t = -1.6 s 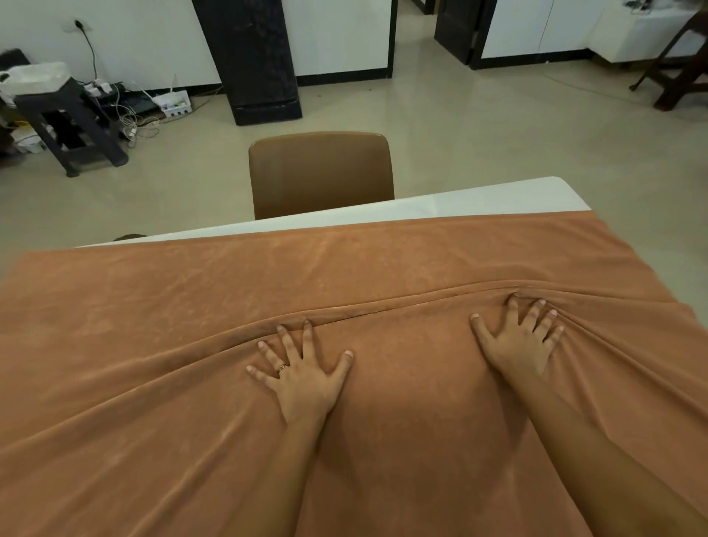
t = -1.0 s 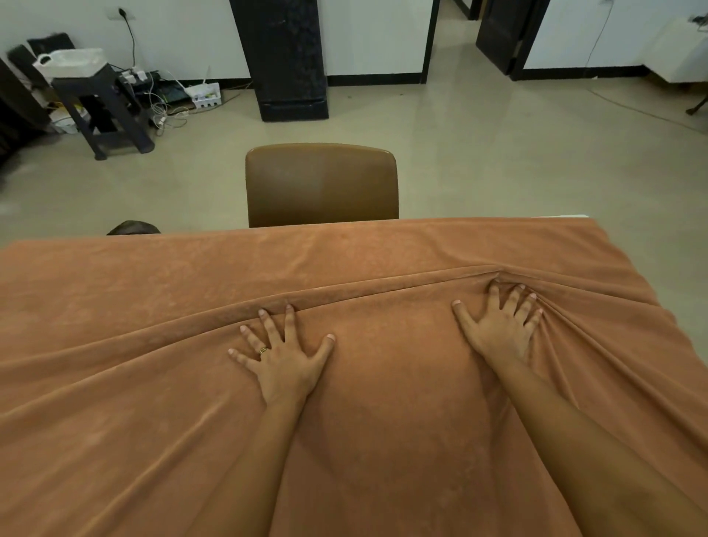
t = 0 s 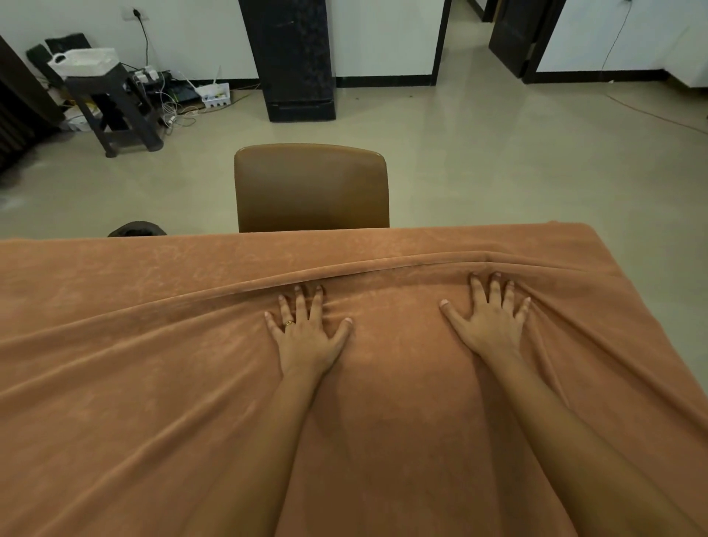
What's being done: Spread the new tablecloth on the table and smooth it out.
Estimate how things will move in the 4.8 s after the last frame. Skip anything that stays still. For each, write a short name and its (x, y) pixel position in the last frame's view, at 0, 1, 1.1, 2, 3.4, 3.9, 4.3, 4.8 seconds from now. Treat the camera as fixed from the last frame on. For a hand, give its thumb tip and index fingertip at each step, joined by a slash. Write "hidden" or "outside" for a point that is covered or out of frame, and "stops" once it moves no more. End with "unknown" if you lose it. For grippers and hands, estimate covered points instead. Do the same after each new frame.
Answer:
orange-brown tablecloth: (343, 360) (321, 380) (304, 396) (179, 509) outside outside outside outside
left hand: (348, 319)/(317, 290) (259, 390)/(225, 355) (225, 418)/(202, 377) outside outside outside outside outside
right hand: (444, 302)/(476, 278) (442, 386)/(472, 339) (440, 414)/(472, 360) outside/(238, 529) outside outside outside outside

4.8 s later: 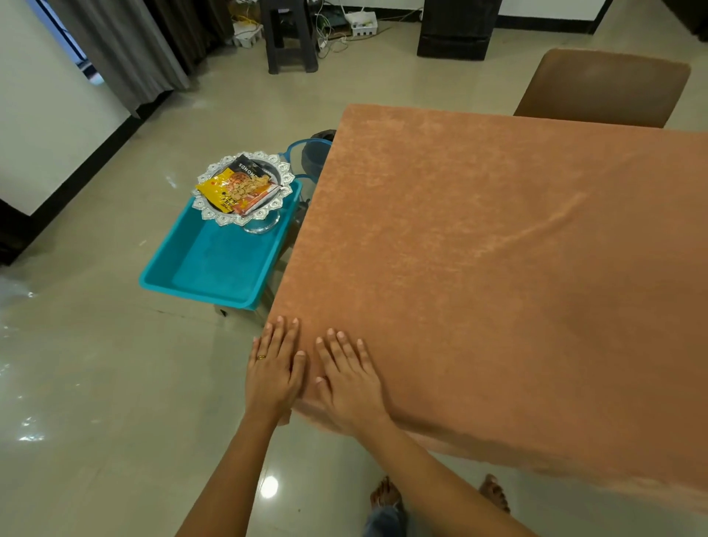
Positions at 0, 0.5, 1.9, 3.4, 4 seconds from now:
orange-brown tablecloth: (514, 277) (523, 283) (409, 197) (407, 177) (412, 210)
left hand: (297, 351)/(289, 322) (297, 333)/(279, 312) (302, 236)/(287, 233) (317, 216)/(304, 201) (302, 242)/(290, 240)
right hand: (321, 378)/(328, 345) (377, 380)/(382, 345) (317, 196)/(308, 181) (317, 162)/(310, 153) (309, 236)/(297, 221)

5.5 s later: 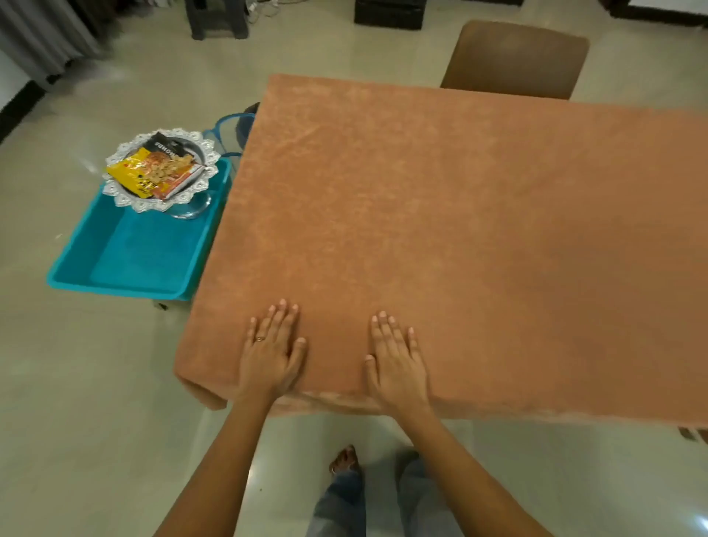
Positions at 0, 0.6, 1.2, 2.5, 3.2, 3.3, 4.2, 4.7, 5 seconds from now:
orange-brown tablecloth: (465, 244) (503, 236) (550, 240) (657, 258) (691, 268) (693, 267) outside outside outside
left hand: (298, 336)/(288, 309) (419, 338)/(407, 307) (562, 339)/(551, 307) outside/(679, 336) outside outside outside outside outside
right hand: (378, 355)/(387, 320) (544, 363)/(553, 331) (603, 350)/(608, 320) outside outside outside outside outside outside

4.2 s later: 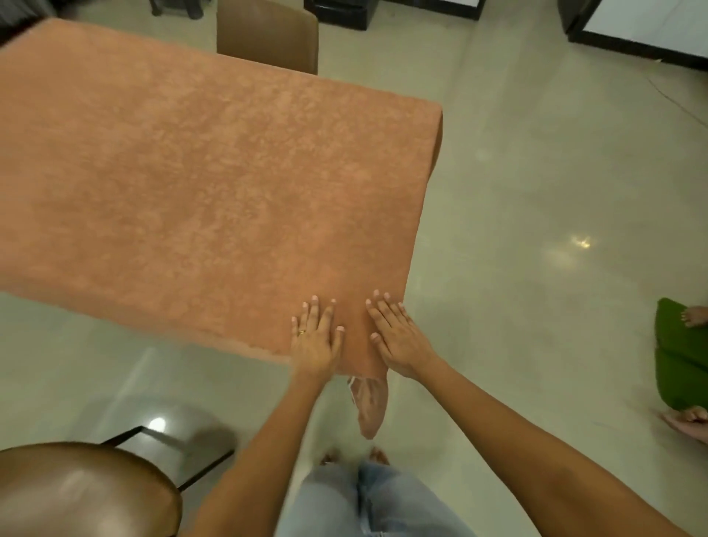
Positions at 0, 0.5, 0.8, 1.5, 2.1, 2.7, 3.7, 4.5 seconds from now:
orange-brown tablecloth: (221, 177) (225, 172) (260, 169) (260, 160) (264, 144) (272, 138) (292, 98) (299, 80)
left hand: (342, 328)/(332, 307) (349, 323)/(326, 305) (371, 316)/(340, 306) (376, 307)/(348, 299) (380, 253)/(354, 250) (398, 189)/(376, 186) (407, 153)/(386, 160) (413, 110)/(398, 129)
right hand: (371, 332)/(369, 301) (364, 342)/(353, 313) (392, 309)/(370, 290) (395, 246)/(375, 229) (393, 219)/(372, 206) (404, 180)/(384, 171) (418, 125)/(397, 119) (414, 114)/(394, 114)

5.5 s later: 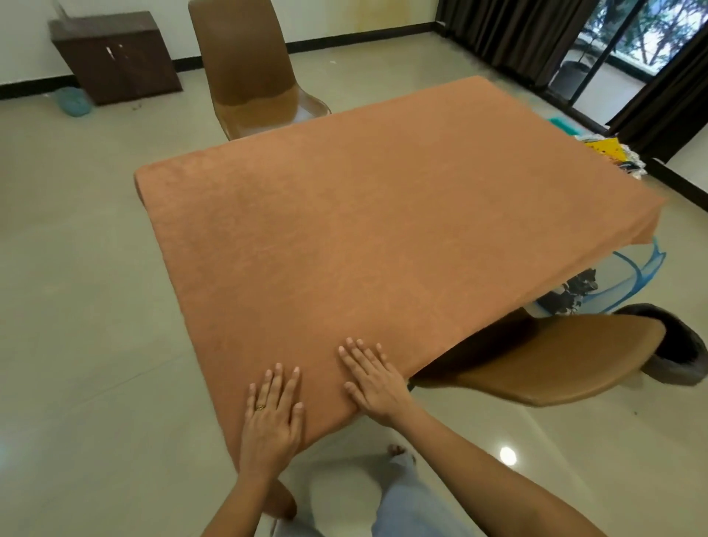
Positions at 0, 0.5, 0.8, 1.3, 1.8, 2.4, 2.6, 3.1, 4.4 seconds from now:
orange-brown tablecloth: (365, 227) (400, 227) (404, 224) (424, 217) (444, 205) (474, 195) (497, 186) (520, 183) (563, 147)
left hand: (297, 404)/(293, 374) (396, 346)/(370, 328) (396, 351)/(373, 337) (468, 303)/(443, 292) (491, 289)/(462, 280) (529, 274)/(495, 264) (552, 255)/(512, 254) (581, 239)/(546, 232) (611, 185)/(584, 182)
right hand: (348, 380)/(347, 349) (400, 362)/(392, 322) (450, 317)/(441, 292) (475, 305)/(463, 283) (525, 266)/(515, 246) (589, 231)/(575, 218) (602, 222)/(587, 210) (632, 201)/(619, 188) (623, 188)/(610, 176)

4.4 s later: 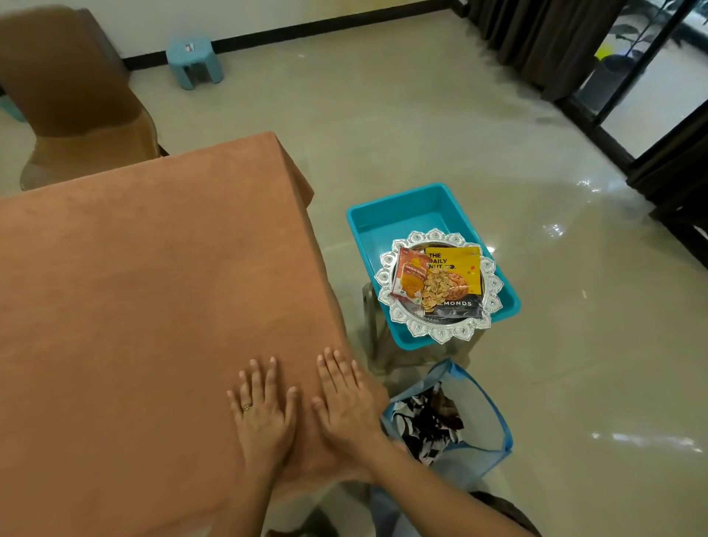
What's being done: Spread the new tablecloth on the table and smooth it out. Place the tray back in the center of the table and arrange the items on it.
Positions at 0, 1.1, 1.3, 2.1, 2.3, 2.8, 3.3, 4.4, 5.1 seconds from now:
orange-brown tablecloth: (155, 332) (176, 334) stops
ornate silver tray: (438, 286) (436, 283) (437, 285) (400, 222) (322, 210) outside outside outside outside
yellow almond packet: (454, 280) (453, 278) (454, 280) (422, 213) (352, 195) (37, 276) outside outside outside
small orange snack packet: (410, 275) (410, 274) (410, 276) (365, 214) (286, 203) outside outside outside outside
pile of loose nuts: (436, 289) (434, 289) (435, 290) (399, 225) (323, 214) outside outside outside outside
left hand: (292, 389)/(271, 364) (392, 310)/(366, 287) (398, 319)/(384, 307) (342, 261)/(335, 255) (254, 263)/(247, 260) outside outside outside outside
right hand: (317, 397)/(326, 359) (465, 305)/(500, 311) (473, 312)/(499, 313) (445, 243)/(481, 232) (373, 231)/(414, 213) (77, 308)/(116, 274) outside outside outside

